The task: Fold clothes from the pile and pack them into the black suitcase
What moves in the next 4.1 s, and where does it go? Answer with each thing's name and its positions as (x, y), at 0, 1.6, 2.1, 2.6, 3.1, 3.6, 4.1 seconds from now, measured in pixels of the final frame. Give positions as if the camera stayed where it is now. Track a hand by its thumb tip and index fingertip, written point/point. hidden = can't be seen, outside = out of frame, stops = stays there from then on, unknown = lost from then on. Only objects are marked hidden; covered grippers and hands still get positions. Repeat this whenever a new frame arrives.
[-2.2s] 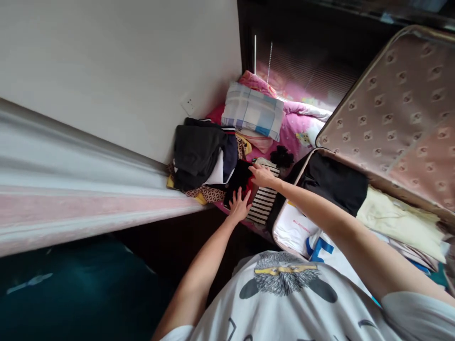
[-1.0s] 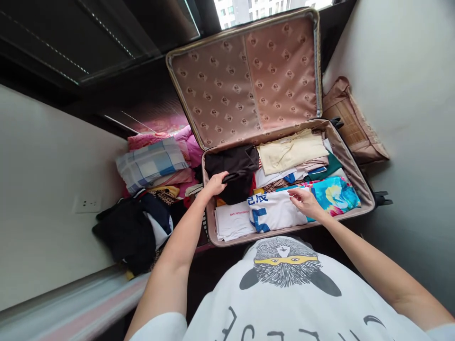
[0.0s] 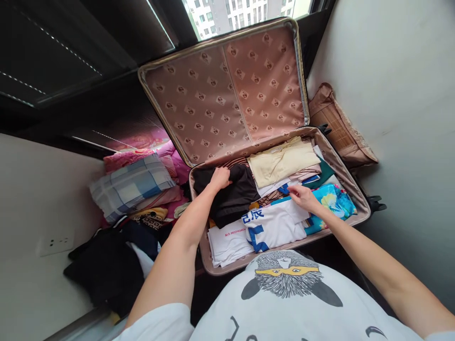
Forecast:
black folded garment: (229, 192) (87, 276) (94, 273) stops
red folded garment: hidden (221, 197) (221, 197) (220, 195) (223, 197) (229, 179) (230, 175)
left hand: (232, 182)/(231, 176) (53, 287)/(17, 295) (131, 245)/(117, 239) (224, 215)/(223, 205) (218, 193)/(214, 177) (218, 177)/(215, 170) unknown
right hand: (291, 194)/(286, 191) (257, 202)/(258, 197) (249, 201)/(245, 195) (232, 190)/(229, 183) (232, 190)/(232, 176) (238, 173)/(240, 162) (229, 193)/(221, 179)

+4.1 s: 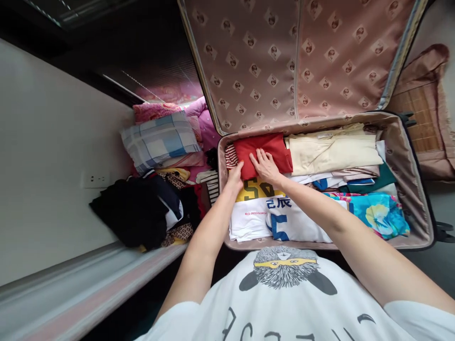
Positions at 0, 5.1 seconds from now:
red folded garment: (262, 154) (101, 272)
cream folded garment: (334, 152) outside
right hand: (256, 173)/(250, 156) (139, 334)/(107, 284)

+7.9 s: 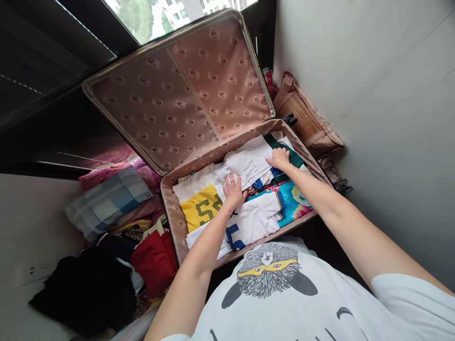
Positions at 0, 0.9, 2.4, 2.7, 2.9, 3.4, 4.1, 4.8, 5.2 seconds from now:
white shirt with blue trim: (249, 165) (203, 170) (217, 191) (222, 186) (214, 184) (179, 185) (248, 216) (237, 208) (215, 201)
white jersey with blue number 5: (252, 220) (252, 220) (252, 220) (252, 220) (252, 220) (252, 220) (252, 220) (242, 224) (222, 222)
left hand: (246, 192)/(240, 177) (178, 170)/(179, 169) (236, 207)/(226, 185) (223, 200)/(224, 186) (207, 191)/(211, 186) (167, 199)/(167, 191) (253, 231)/(254, 207) (244, 218)/(240, 210) (211, 216)/(208, 207)
right hand: (268, 159)/(273, 155) (218, 158)/(212, 153) (243, 191)/(237, 184) (262, 198)/(255, 195) (270, 203)/(266, 195) (255, 214)/(251, 201) (276, 204)/(274, 197) (231, 216)/(235, 207) (275, 189)/(272, 185)

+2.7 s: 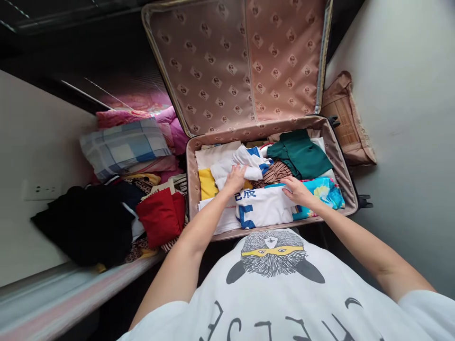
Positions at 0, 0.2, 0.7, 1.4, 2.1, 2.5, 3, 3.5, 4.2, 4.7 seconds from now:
white shirt with blue trim: (243, 166) (238, 161) (214, 150) (265, 201) (261, 190) (240, 177) (305, 193) (306, 195) (305, 198) (299, 198)
white jersey with blue number 5: (264, 207) (264, 207) (264, 207) (264, 207) (258, 207) (239, 199) (295, 206) (294, 216) hidden hidden
turquoise floral garment: (321, 194) (321, 194) (321, 194) (321, 194) (321, 194) (321, 194) (321, 194) (305, 195) (284, 195) hidden
left hand: (242, 179)/(246, 166) (231, 165)/(235, 162) (203, 159)/(203, 152) (265, 216)/(272, 194) (263, 201)/(258, 193) (235, 189)/(232, 181) (312, 230)/(316, 200) (296, 195)/(289, 185) (304, 204)/(303, 199) (292, 209)/(288, 194)
right hand: (284, 188)/(277, 183) (289, 195)/(287, 187) (272, 200)/(270, 188) (296, 197)/(294, 191) (258, 195)/(260, 188) (302, 183)/(299, 179) (339, 188)/(337, 185) (327, 202)/(324, 197) (319, 198)/(305, 192) (317, 201)/(309, 195)

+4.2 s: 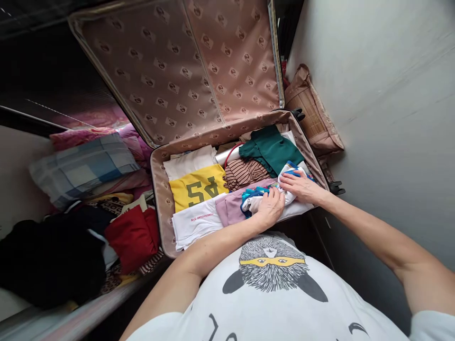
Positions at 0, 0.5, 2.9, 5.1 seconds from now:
white shirt with blue trim: (279, 194) (275, 195) (250, 201) (111, 240)
turquoise floral garment: (256, 195) hidden (282, 201) (104, 205)
left hand: (279, 200)/(279, 195) (269, 207)/(265, 193) (234, 212)/(230, 209) (101, 267)/(106, 267)
right hand: (293, 192)/(280, 189) (293, 195)/(285, 190) (266, 189)/(254, 171) (79, 227)/(87, 230)

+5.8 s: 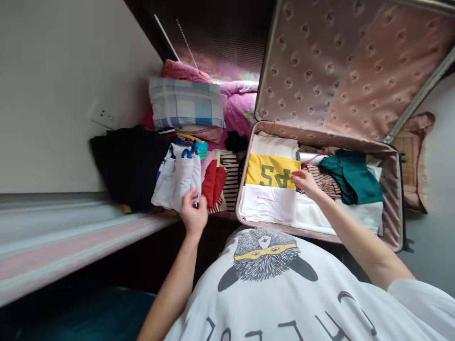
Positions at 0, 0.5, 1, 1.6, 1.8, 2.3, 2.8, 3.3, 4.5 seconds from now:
white shirt with small red lettering: (267, 205) (270, 209) (308, 220) (307, 213) (305, 213) (306, 212) (356, 201) (351, 177) (342, 154)
dark green garment: (353, 176) (353, 176) (353, 176) (353, 176) (353, 176) (353, 176) (344, 173) (365, 185) (334, 173)
left hand: (204, 198)/(198, 191) (263, 205)/(266, 201) (290, 217)/(292, 214) (297, 210)/(299, 193) (297, 208)/(297, 200) (307, 219)/(310, 212) (349, 203)/(341, 192) (348, 173)/(342, 168) (339, 173)/(335, 167)
right hand: (289, 178)/(289, 175) (291, 211)/(286, 206) (331, 228)/(327, 219) (323, 215)/(320, 201) (319, 216)/(317, 203) (352, 184)/(352, 180) (367, 182)/(368, 176) (368, 195)/(365, 189) (359, 197)/(358, 186)

